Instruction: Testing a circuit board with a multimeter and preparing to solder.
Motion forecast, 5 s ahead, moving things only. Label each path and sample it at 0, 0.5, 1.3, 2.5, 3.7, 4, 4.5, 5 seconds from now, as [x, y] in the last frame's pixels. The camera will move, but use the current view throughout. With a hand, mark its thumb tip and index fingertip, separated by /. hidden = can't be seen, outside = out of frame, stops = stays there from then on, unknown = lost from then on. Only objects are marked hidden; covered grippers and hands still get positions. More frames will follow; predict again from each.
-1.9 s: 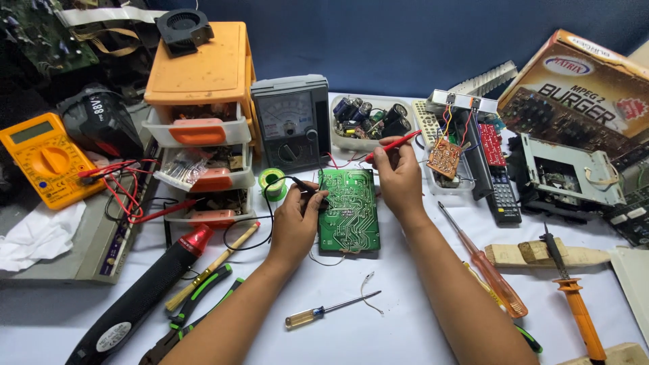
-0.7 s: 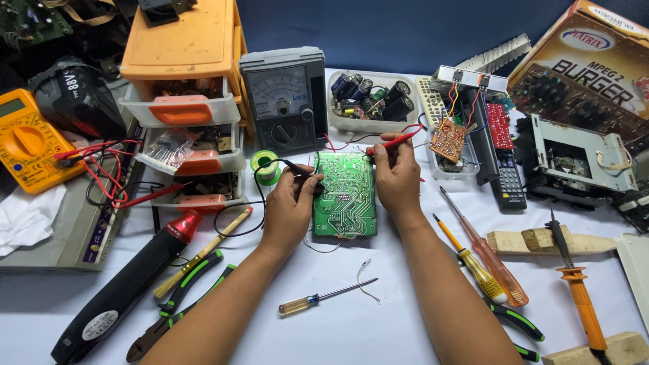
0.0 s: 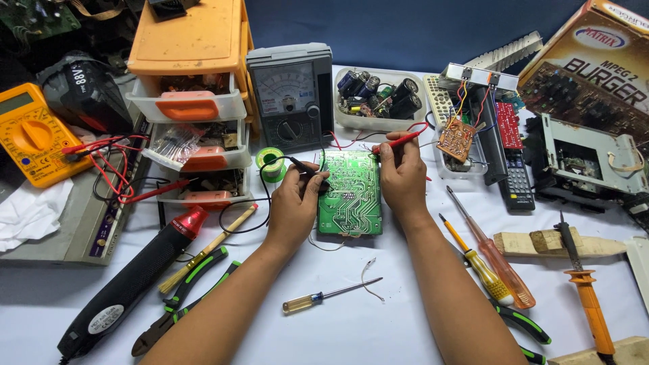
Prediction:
red multimeter test probe: [399, 141] [398, 141] [397, 142] [402, 170] stops
right hand: [388, 143]/[389, 136] [389, 142]/[390, 138] [388, 143]/[389, 138] [389, 173]/[390, 168] stops

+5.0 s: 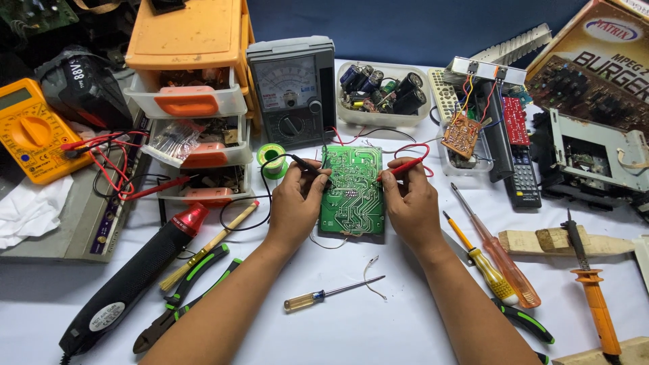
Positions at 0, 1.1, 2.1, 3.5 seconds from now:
red multimeter test probe: [403, 167] [403, 168] [392, 172] [355, 149]
left hand: [322, 178]/[320, 167] [323, 176]/[320, 168] [322, 178]/[320, 169] [323, 177]/[321, 152]
right hand: [388, 172]/[391, 164] [388, 173]/[390, 166] [377, 179]/[381, 170] [349, 171]/[343, 151]

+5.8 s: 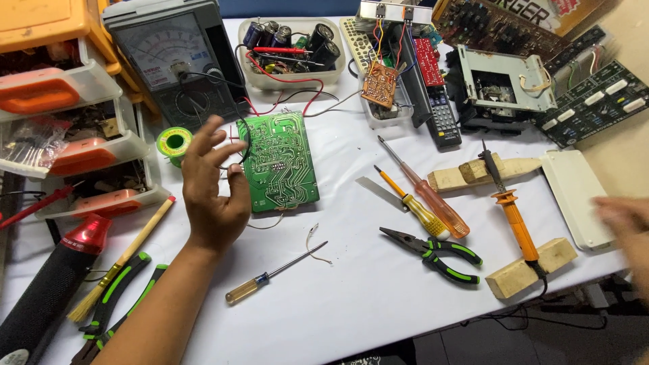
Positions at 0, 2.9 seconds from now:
orange-handled soldering iron: [508, 205] [505, 57]
left hand: [231, 164]/[242, 147] [213, 210]/[222, 207]
right hand: [600, 210]/[594, 202] [508, 89]/[517, 74]

